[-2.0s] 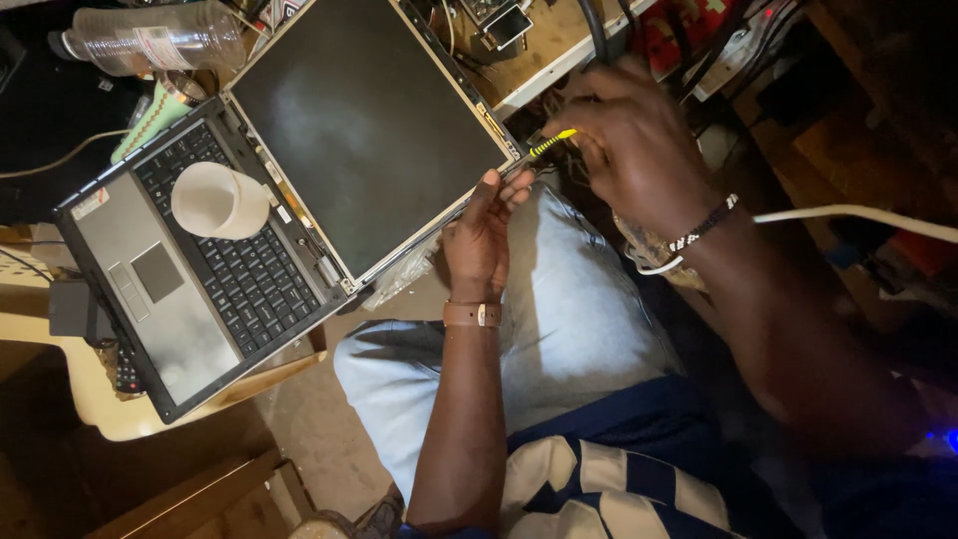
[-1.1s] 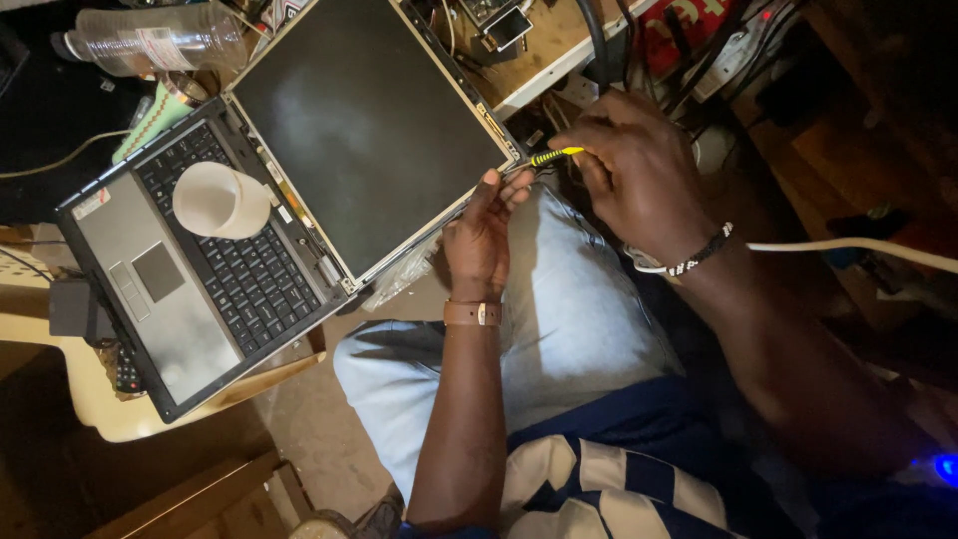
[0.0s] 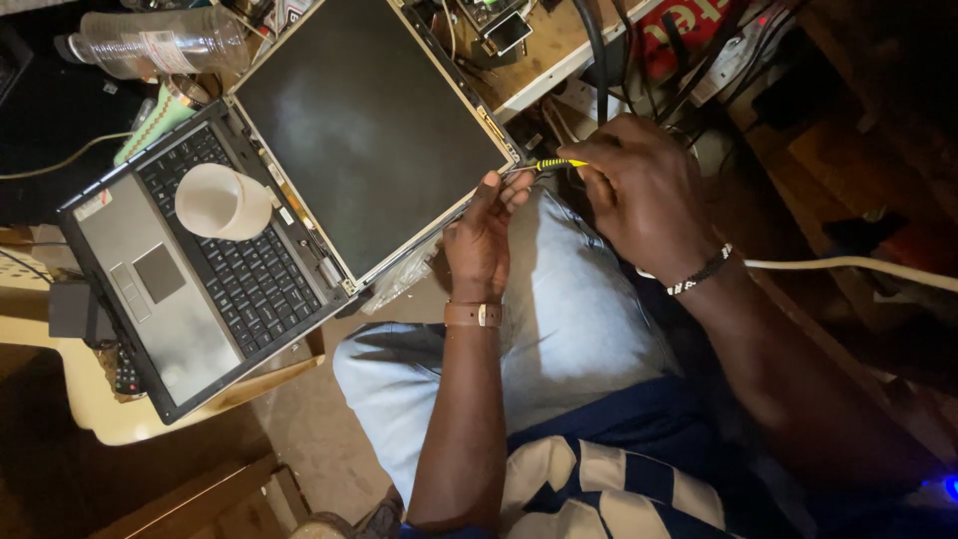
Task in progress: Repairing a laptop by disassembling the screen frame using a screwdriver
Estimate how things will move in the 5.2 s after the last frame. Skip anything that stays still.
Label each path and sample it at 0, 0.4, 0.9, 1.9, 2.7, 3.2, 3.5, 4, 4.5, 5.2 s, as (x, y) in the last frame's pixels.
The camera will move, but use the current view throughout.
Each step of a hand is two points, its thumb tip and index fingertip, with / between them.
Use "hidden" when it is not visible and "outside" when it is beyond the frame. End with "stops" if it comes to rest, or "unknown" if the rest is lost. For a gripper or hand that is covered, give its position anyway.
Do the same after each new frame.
yellow and black screwdriver: (567, 163) (568, 172) (567, 195) (536, 232) (541, 217) (545, 212) (551, 210) (547, 209) (554, 200) (570, 208)
left hand: (494, 177)/(503, 176) (495, 177)/(506, 177) (494, 178)/(505, 176) (495, 176)/(505, 175) (492, 175)/(501, 167) (495, 178)/(503, 174) (495, 178)/(503, 170) (496, 182)/(500, 174) (484, 177)/(503, 169) (483, 197)/(506, 177)
right hand: (596, 174)/(560, 150) (589, 185)/(561, 156) (558, 203)/(557, 183) (530, 234)/(520, 202) (543, 217)/(532, 206) (557, 206)/(546, 196) (551, 217)/(549, 198) (550, 200)/(539, 190) (560, 194)/(547, 195) (598, 189)/(573, 199)

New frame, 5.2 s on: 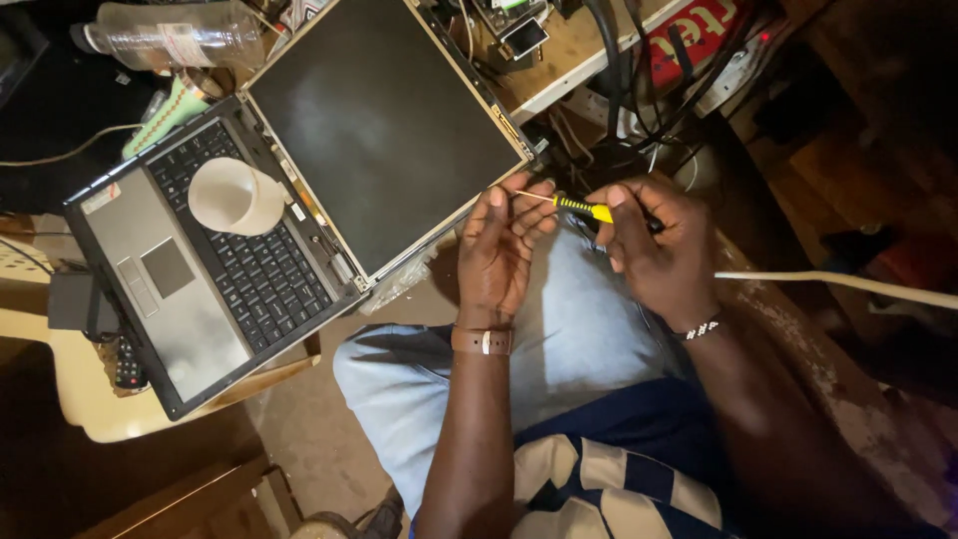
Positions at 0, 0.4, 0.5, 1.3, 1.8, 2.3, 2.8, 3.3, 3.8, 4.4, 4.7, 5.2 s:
yellow and black screwdriver: (590, 210) (587, 217) (587, 216) (581, 221) (582, 222) (574, 229) (574, 227) (582, 223) (583, 224) (579, 229) (584, 229) (600, 212)
left hand: (500, 198)/(523, 178) (502, 196)/(518, 184) (499, 195)/(519, 183) (500, 195)/(514, 182) (496, 194)/(514, 185) (491, 196)/(506, 182) (489, 193)/(509, 179) (486, 192)/(517, 177) (494, 194)/(513, 183) (494, 193)/(514, 188) (471, 194)/(520, 180) (521, 188)/(512, 170)
right hand: (618, 192)/(592, 202) (611, 199)/(589, 208) (613, 198)/(590, 207) (604, 208)/(583, 210) (600, 208)/(583, 208) (592, 215)/(576, 214) (592, 214)/(576, 213) (609, 202)/(584, 209) (608, 205)/(585, 212) (597, 214)/(582, 217) (608, 214)/(586, 215) (612, 214)/(603, 199)

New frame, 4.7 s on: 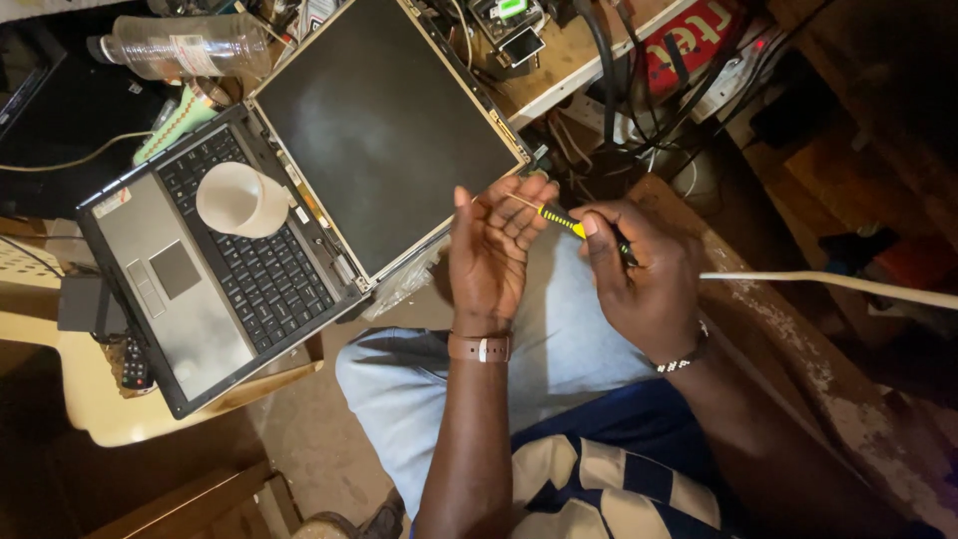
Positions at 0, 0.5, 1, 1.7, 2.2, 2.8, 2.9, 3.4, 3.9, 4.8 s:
yellow and black screwdriver: (573, 226) (589, 211) (584, 213) (574, 210) (579, 207) (588, 222) (587, 221) (588, 222) (585, 223) (579, 210)
left hand: (467, 195)/(514, 182) (517, 190)/(508, 173) (519, 198)/(506, 177) (519, 197)/(508, 176) (513, 187)/(523, 181) (507, 194)/(532, 181) (508, 194)/(532, 180) (516, 192)/(531, 180) stops
right hand: (596, 212)/(576, 214) (601, 212)/(593, 198) (582, 216)/(578, 196) (570, 217)/(565, 197) (580, 213)/(568, 192) (589, 229)/(573, 209) (589, 229)/(576, 209) (588, 229)/(574, 210) (587, 229)/(573, 208) (583, 215)/(565, 196)

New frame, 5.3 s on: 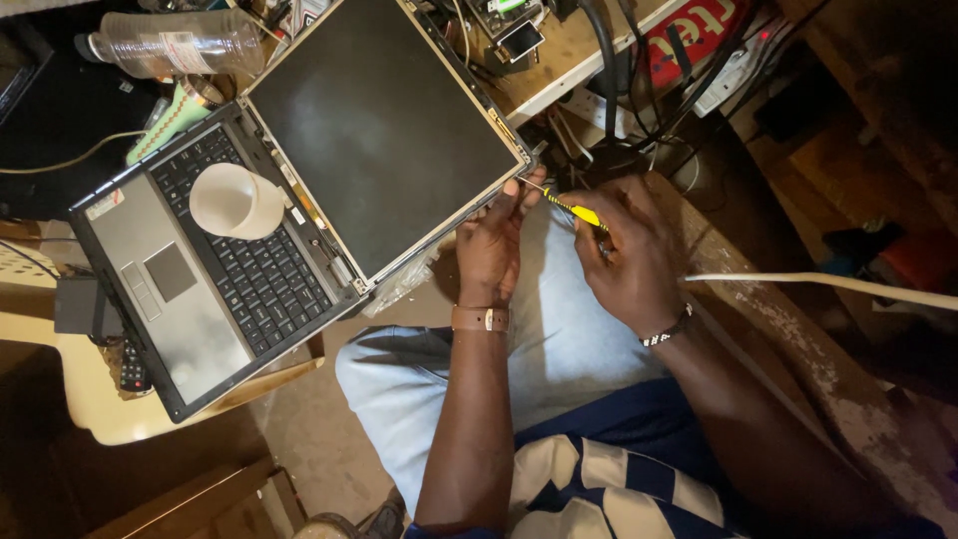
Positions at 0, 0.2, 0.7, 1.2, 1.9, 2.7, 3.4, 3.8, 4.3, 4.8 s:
yellow and black screwdriver: (576, 211) (576, 211) (572, 212) (565, 217) (563, 221) (554, 220) (554, 216) (551, 214) (557, 209) (560, 216)
left hand: (518, 189)/(507, 167) (516, 187)/(503, 165) (520, 190)/(509, 169) (519, 187)/(511, 167) (515, 184)/(512, 168) (504, 174)/(519, 173) stops
right hand: (581, 218)/(562, 199) (582, 215)/(563, 196) (574, 217)/(560, 200) (556, 216)/(550, 187) (567, 224)/(555, 205) (552, 221)/(537, 201) (556, 220)/(548, 206) (557, 212)/(540, 196) (560, 209)/(549, 194) (557, 210)/(552, 190)

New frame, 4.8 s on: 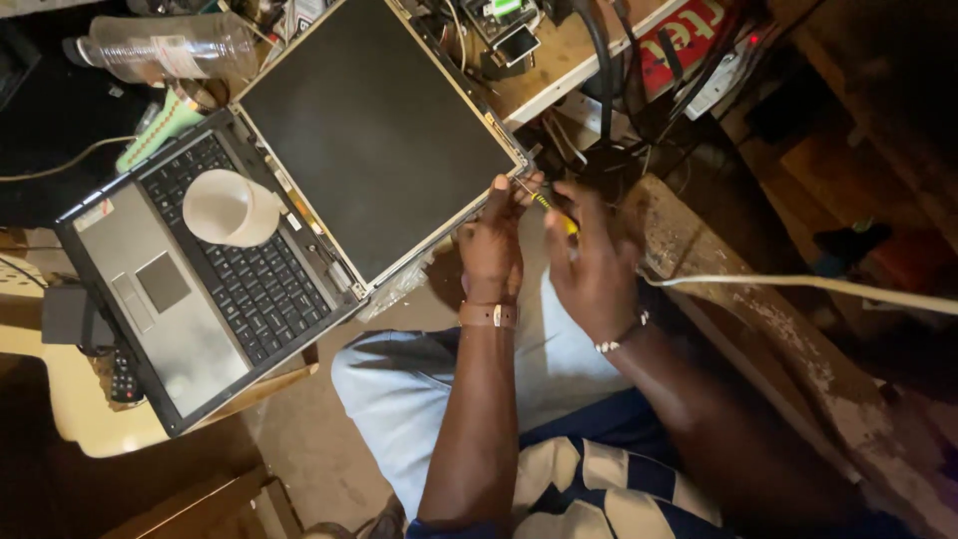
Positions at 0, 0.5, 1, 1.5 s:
left hand: (507, 177)/(519, 174) (507, 178)/(520, 174) (504, 177)/(517, 173) (488, 187)/(498, 190)
right hand: (559, 213)/(554, 193) (547, 223)/(542, 204) (554, 214)/(560, 199) (557, 241)/(556, 205)

